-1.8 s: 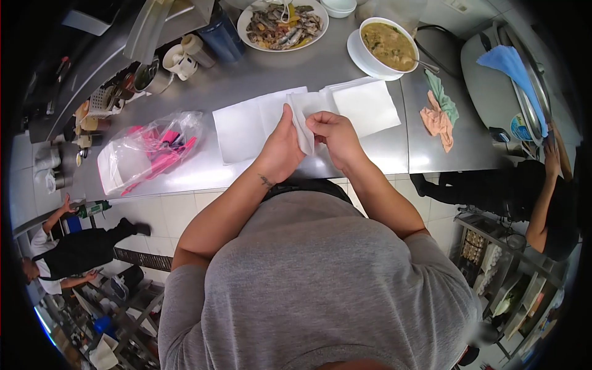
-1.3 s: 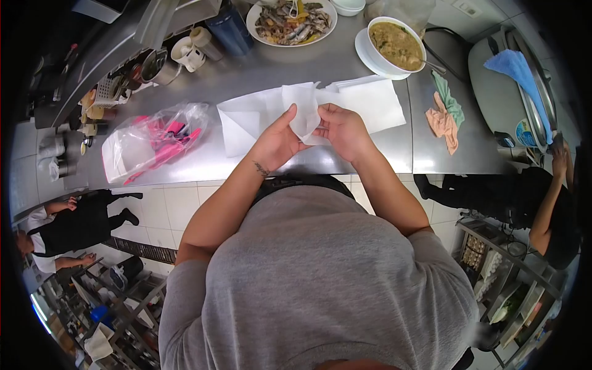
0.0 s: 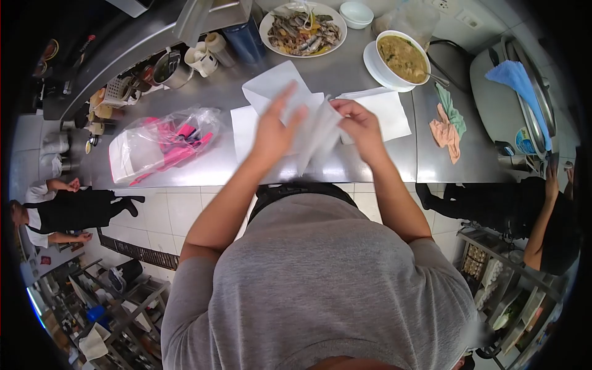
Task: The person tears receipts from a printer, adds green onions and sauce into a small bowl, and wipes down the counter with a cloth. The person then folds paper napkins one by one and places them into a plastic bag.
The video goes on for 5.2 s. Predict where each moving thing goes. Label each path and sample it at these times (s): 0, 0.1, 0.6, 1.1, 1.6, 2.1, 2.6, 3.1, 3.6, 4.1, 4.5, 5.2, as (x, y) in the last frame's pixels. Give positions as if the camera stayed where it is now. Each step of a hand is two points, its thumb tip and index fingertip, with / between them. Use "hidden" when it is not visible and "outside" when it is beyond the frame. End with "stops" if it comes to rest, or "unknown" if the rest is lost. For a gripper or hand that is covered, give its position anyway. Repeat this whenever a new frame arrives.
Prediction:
white paper napkin: (273, 92) (273, 92) (281, 100) (276, 126) (237, 112) hidden hidden hidden hidden hidden hidden hidden
white paper napkin: (316, 131) (332, 129) (383, 129) (340, 130) (275, 137) (282, 129) (280, 129) stops
left hand: (302, 109)/(291, 86) (264, 69)/(242, 53) (261, 100)/(265, 86) (254, 119)/(266, 107) (256, 124)/(261, 113) (247, 121)/(247, 118) (247, 121)/(246, 118) (246, 121)/(243, 116) (311, 296)/(320, 280) (311, 330)/(315, 309) (316, 255)/(302, 242) (326, 234)/(317, 225)
right hand: (339, 121)/(337, 116) (368, 117)/(360, 110) (408, 126)/(400, 124) (354, 122)/(348, 117) (303, 110)/(295, 108) (319, 105)/(325, 95) (317, 102)/(326, 88) (281, 128)/(294, 104) (335, 127)/(333, 110) (357, 119)/(368, 111) (320, 270)/(318, 258) (326, 242)/(329, 234)

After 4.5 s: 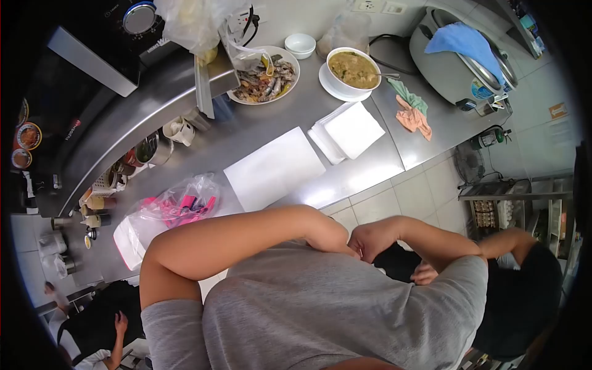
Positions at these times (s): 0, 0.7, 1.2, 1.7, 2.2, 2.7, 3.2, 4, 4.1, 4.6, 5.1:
white paper napkin: (355, 129) (355, 129) (355, 129) (355, 129) (355, 129) (355, 129) (351, 129) (236, 211) (235, 213) (221, 203) (226, 226)
left hand: (356, 260)/(338, 257) (353, 243)/(343, 240) (221, 312)/(231, 302) (220, 296)/(215, 291) (222, 285)/(220, 277) (218, 330)/(251, 287) (303, 279)/(338, 240) (236, 194)/(260, 189) (237, 195)/(259, 189) (199, 180)/(242, 175) (233, 181)/(239, 171)
right hand: (362, 273)/(356, 265) (355, 251)/(354, 244) (225, 282)/(229, 280) (221, 288)/(226, 286) (229, 190)/(229, 186) (339, 139)/(341, 138) (341, 139)/(341, 138) (254, 191)/(253, 197) (256, 190)/(255, 196) (268, 180)/(260, 182) (288, 205)/(277, 198)

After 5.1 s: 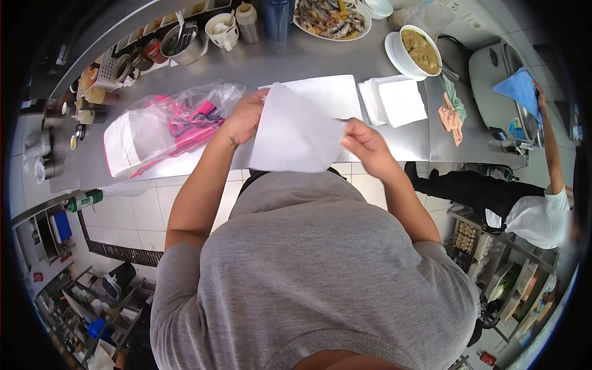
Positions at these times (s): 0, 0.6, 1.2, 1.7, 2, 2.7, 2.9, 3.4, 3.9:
white paper napkin: (293, 132) (313, 97) (312, 103) (329, 84) stops
white paper napkin: (403, 103) (403, 103) (403, 103) (403, 103) (407, 98) (309, 85) (320, 120) (318, 117) (334, 113)
left hand: (277, 97)/(285, 90) (265, 65)/(268, 49) (271, 94)/(265, 98) (275, 93)/(257, 80) (281, 91)/(263, 73) (287, 91)/(269, 68) (308, 130)/(295, 57) (288, 88)/(300, 74) (294, 89)/(308, 92)
right hand: (340, 142)/(329, 131) (367, 92)/(366, 85) (354, 90)/(358, 93) (370, 88)/(379, 86) (384, 95)/(386, 97) (320, 110)/(318, 111) (339, 101)/(337, 102) (357, 100)/(355, 99) (361, 105)/(359, 104)

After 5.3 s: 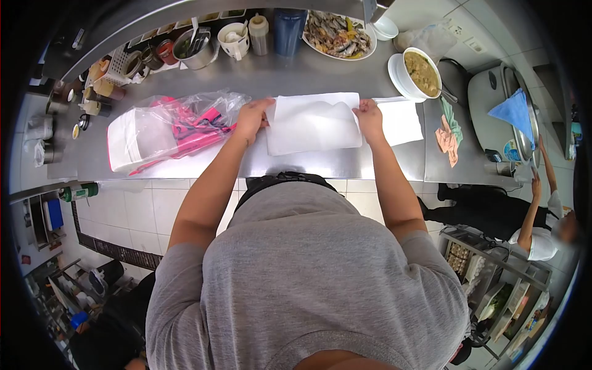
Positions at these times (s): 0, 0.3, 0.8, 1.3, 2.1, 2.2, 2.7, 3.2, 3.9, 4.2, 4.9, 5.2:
white paper napkin: (401, 122) (401, 122) (401, 122) (401, 122) (403, 120) (369, 108) (331, 113) (313, 112) (306, 100) (331, 106) (305, 117) (307, 117)
left hand: (269, 103)/(273, 102) (269, 114)/(270, 103) (270, 112)/(271, 103) (309, 132)/(302, 103) (309, 133)/(307, 109) (322, 121)/(318, 102) (308, 132)/(301, 128) (301, 104)/(301, 104) (226, 78)/(231, 81) (324, 128)/(337, 100) (259, 108)/(254, 112) (261, 106)/(254, 109)
right hand: (354, 110)/(358, 105) (353, 113)/(360, 105) (353, 112)/(362, 103) (313, 124)/(326, 98) (387, 111)/(387, 112) (374, 101)/(370, 101) (333, 100)/(329, 101) (326, 96)/(323, 96) (332, 103)/(330, 98) (342, 124)/(334, 112) (345, 114)/(351, 101) (347, 115)/(355, 100)

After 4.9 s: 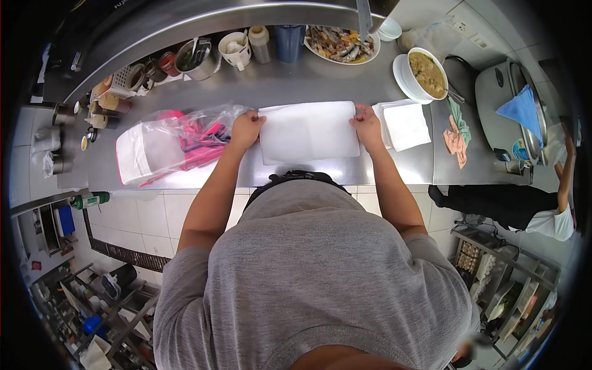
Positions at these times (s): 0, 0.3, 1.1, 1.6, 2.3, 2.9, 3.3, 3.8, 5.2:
white paper napkin: (308, 131) (310, 131) (322, 133) stops
white paper napkin: (407, 126) (407, 126) (409, 124) (368, 116) (318, 130) (323, 114) (322, 94) (286, 111) (236, 98)
white paper napkin: hidden hidden hidden hidden hidden hidden hidden (313, 152) (311, 135)
left hand: (264, 118)/(260, 122) (266, 116)/(260, 119) (306, 144)/(298, 112) (320, 129)/(316, 106) (306, 142)/(320, 128) (308, 121)/(303, 116) (264, 81)/(254, 84) (244, 87)/(241, 88) (181, 92)/(180, 87)
right hand: (351, 121)/(357, 107) (353, 121)/(360, 106) (381, 123)/(391, 116) (368, 115)/(367, 114) (326, 113)/(323, 116) (332, 114)/(331, 105) (338, 113)/(341, 106) (306, 151)/(312, 126) (330, 130)/(340, 119)

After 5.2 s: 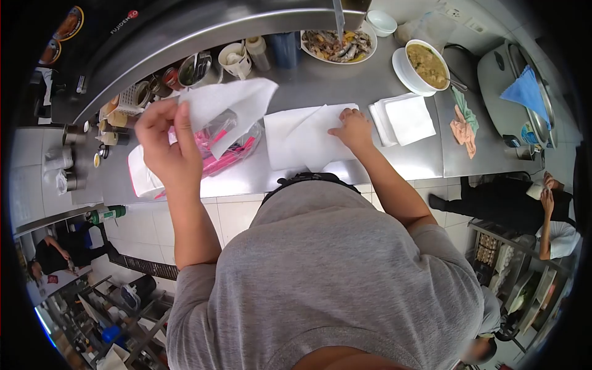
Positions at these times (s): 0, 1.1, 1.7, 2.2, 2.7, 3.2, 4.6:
white paper napkin: (228, 109) (311, 134) (311, 136) (311, 136) (311, 136) (311, 136) hidden
white paper napkin: (317, 137) (394, 111) (395, 113) (376, 96) (314, 107) (304, 80) (311, 134)
left hand: (182, 108)/(181, 103) (272, 141)/(277, 120) (272, 139)/(272, 119) (310, 137)/(304, 108) (301, 129)/(310, 98) (317, 137)/(302, 98) (285, 143)/(281, 134)
right hand: (335, 131)/(344, 119) (356, 123)/(358, 117) (364, 117)/(374, 101) (375, 101)/(381, 96) (324, 95)/(315, 100) (312, 103)/(307, 101) (336, 136)/(336, 117)

